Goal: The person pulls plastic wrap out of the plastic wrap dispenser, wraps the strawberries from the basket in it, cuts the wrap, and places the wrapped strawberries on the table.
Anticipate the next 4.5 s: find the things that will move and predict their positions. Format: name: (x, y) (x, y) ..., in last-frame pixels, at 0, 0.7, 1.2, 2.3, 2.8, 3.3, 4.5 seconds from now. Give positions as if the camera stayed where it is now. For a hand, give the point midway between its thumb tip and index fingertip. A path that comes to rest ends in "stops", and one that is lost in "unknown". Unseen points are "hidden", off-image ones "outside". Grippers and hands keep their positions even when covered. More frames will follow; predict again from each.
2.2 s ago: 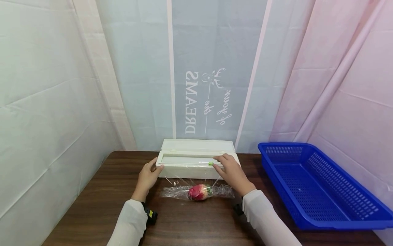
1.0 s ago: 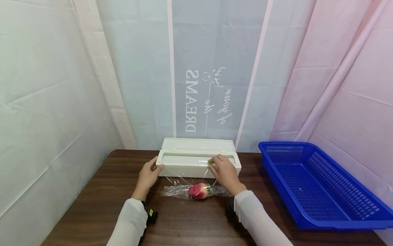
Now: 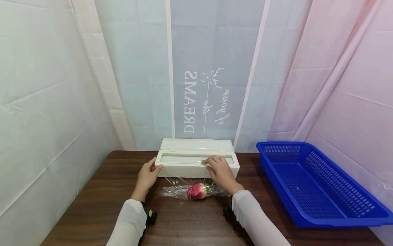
green sliding cutter: (204, 163) (202, 163) (200, 163) (200, 163) (200, 163) (199, 163) (193, 163)
right hand: (207, 166) (205, 166) (204, 166) (200, 166) (200, 166) (200, 166) (197, 165)

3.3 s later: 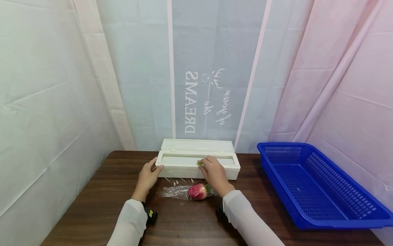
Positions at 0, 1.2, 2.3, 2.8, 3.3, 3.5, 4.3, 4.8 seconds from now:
green sliding cutter: (200, 163) (194, 163) (190, 163) (190, 163) (190, 163) (190, 163) (186, 162) (184, 163)
right hand: (201, 166) (197, 166) (196, 165) (193, 164) (191, 166) (191, 167) (189, 166) (187, 165)

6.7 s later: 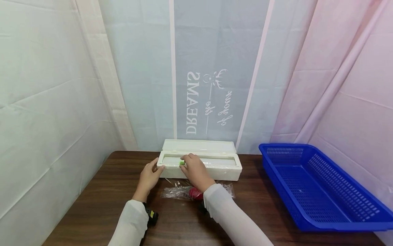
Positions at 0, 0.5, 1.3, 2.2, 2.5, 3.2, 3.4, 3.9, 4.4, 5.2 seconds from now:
green sliding cutter: (182, 163) (183, 163) (180, 163) (175, 163) (175, 163) (174, 163) (174, 162) (173, 163) (170, 162) (168, 162)
right hand: (182, 164) (182, 167) (180, 166) (178, 166) (177, 165) (174, 164) (174, 165) (174, 166) (172, 165) (170, 165)

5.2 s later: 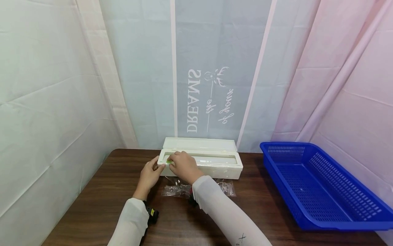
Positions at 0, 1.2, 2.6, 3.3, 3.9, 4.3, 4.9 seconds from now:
left hand: (163, 162) (163, 161) (163, 161) (162, 161) (166, 157) (179, 161) (195, 183)
right hand: (171, 163) (169, 164) (166, 163) (178, 161) (198, 165) (209, 172) (209, 187)

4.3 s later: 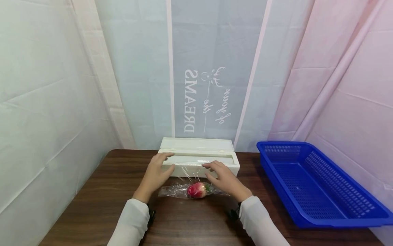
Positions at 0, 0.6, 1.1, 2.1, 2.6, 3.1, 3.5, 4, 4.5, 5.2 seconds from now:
strawberry in clear plastic wrap: (197, 190) (197, 190) (197, 191) (198, 198) (199, 198) (199, 199) (198, 200) (197, 198) (198, 196) (197, 194)
left hand: (176, 161) (192, 183) (194, 192) (194, 201) (197, 199) (199, 201) (199, 200) (198, 196) (197, 192) (193, 193)
right hand: (207, 172) (206, 187) (202, 194) (203, 199) (204, 197) (203, 196) (204, 197) (202, 197) (204, 198) (202, 194)

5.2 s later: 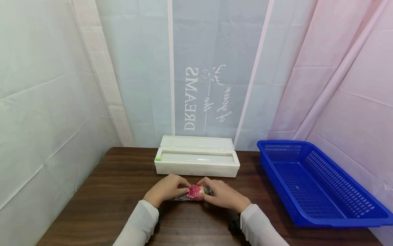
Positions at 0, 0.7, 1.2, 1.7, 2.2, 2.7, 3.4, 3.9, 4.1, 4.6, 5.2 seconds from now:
strawberry in clear plastic wrap: (196, 193) (198, 192) (198, 192) (197, 189) (198, 191) (198, 194) (199, 184) (199, 184) (199, 181) (199, 177) (197, 169)
left hand: (193, 191) (199, 193) (198, 193) (197, 187) (198, 189) (193, 191) (202, 187) (200, 187) (200, 185) (201, 181) (197, 173)
right hand: (201, 192) (204, 190) (202, 189) (201, 191) (203, 195) (201, 196) (203, 187) (207, 185) (209, 182) (212, 179) (211, 165)

